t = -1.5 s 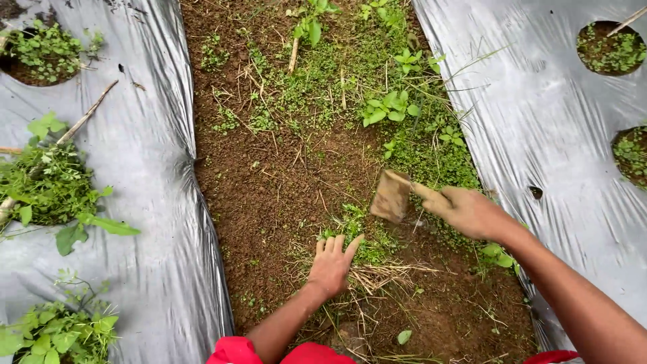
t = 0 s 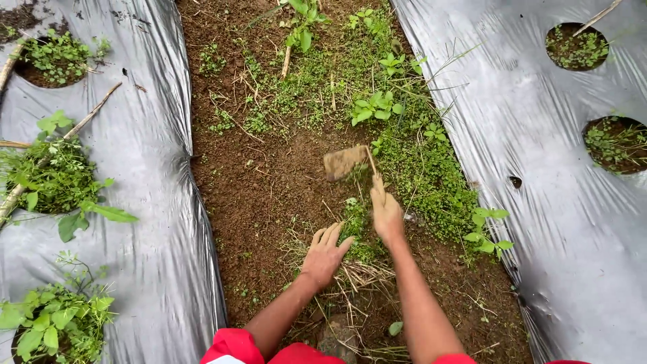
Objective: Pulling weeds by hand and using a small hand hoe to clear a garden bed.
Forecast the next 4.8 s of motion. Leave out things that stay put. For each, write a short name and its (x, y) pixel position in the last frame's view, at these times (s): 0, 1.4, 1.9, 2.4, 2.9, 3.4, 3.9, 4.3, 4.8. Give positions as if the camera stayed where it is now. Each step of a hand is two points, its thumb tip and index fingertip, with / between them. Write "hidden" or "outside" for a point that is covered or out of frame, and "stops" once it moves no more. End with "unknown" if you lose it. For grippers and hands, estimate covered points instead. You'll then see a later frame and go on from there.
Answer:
small hand hoe: (359, 159) (341, 150) (324, 157) (325, 161) (334, 172) (353, 181) (358, 160) (367, 209) (370, 230)
bunch of pulled weeds: (349, 248) (349, 248) (349, 248) (349, 248) (349, 248) (349, 248) (349, 248) (349, 248) (363, 273)
left hand: (326, 259)/(350, 243) (335, 268)/(353, 245) (335, 265)/(351, 244) (340, 268)/(352, 245) (335, 268)/(352, 250) (333, 267)/(352, 249) (332, 269)/(352, 243) (332, 267)/(358, 244) (338, 282)/(372, 264)
right hand: (376, 192)/(371, 202) (360, 185)/(355, 197) (334, 186)/(339, 196) (334, 188)/(338, 198) (347, 204)/(353, 214) (374, 214)/(370, 225) (368, 187)/(369, 198) (378, 252)/(376, 261) (382, 275)/(378, 284)

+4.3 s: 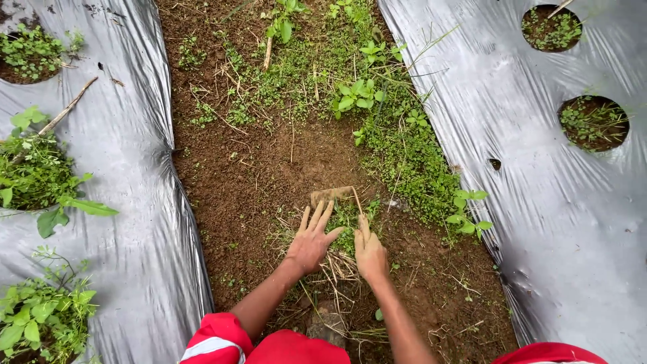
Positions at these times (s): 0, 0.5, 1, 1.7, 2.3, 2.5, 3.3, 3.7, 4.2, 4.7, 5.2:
small hand hoe: (349, 194) (353, 215) (384, 180) (375, 221) (320, 230) (322, 209) (356, 214) (363, 223) (373, 264) (397, 282) outside
bunch of pulled weeds: (336, 239) (346, 256) (356, 249) (361, 276) (354, 290) (357, 289) (357, 282) (352, 286) (348, 292) (377, 304) outside
left hand: (315, 252)/(341, 228) (322, 265)/(355, 248) (323, 259)/(352, 246) (333, 297)/(358, 267) (354, 317)/(360, 270) (354, 313)/(362, 271) (347, 312)/(359, 272) (344, 309)/(361, 270) (335, 296)/(369, 285) (341, 327)/(386, 316) outside
right hand: (361, 235)/(359, 244) (365, 258)/(362, 267) (390, 216)/(385, 228) (396, 257)/(397, 267) (336, 247)/(350, 240) (355, 230)/(372, 230) (386, 243)/(391, 253) (383, 257)/(382, 272) (376, 308)/(384, 285) (398, 344)/(391, 347) outside

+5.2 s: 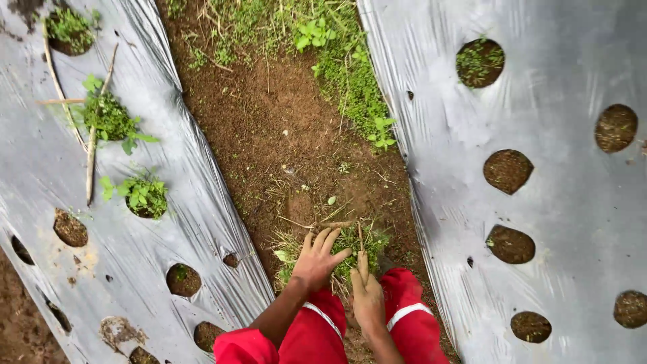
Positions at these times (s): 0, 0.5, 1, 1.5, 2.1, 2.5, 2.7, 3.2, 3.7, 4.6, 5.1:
small hand hoe: (359, 232) (408, 292) outside outside outside outside outside outside outside outside outside
bunch of pulled weeds: (339, 254) (373, 297) (433, 358) outside outside outside outside outside outside outside outside
left hand: (317, 265)/(351, 251) (351, 300)/(384, 295) (401, 352)/(432, 358) outside outside outside outside outside outside outside outside
right hand: (352, 270)/(348, 280) (388, 332)/(375, 339) outside outside outside outside outside outside outside outside outside

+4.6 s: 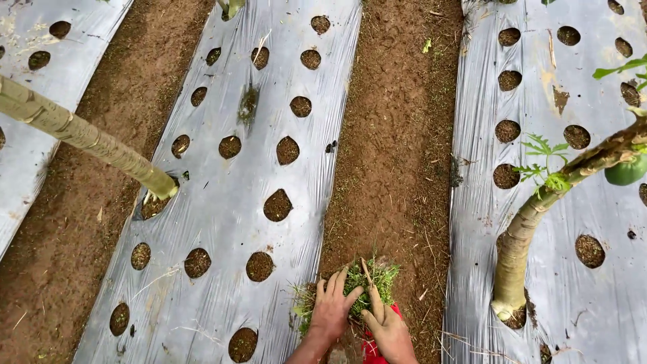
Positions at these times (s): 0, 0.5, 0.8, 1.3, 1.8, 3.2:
small hand hoe: (368, 276) (397, 125) (389, 68) outside outside outside
bunch of pulled weeds: (350, 293) (383, 145) (379, 87) (382, 5) outside outside
left hand: (330, 307)/(361, 288) (369, 170)/(389, 144) (368, 107)/(382, 88) (367, 25)/(386, 10) outside outside
right hand: (363, 310)/(372, 320) (395, 148)/(405, 158) (391, 87)/(399, 96) (393, 0)/(400, 7) outside outside

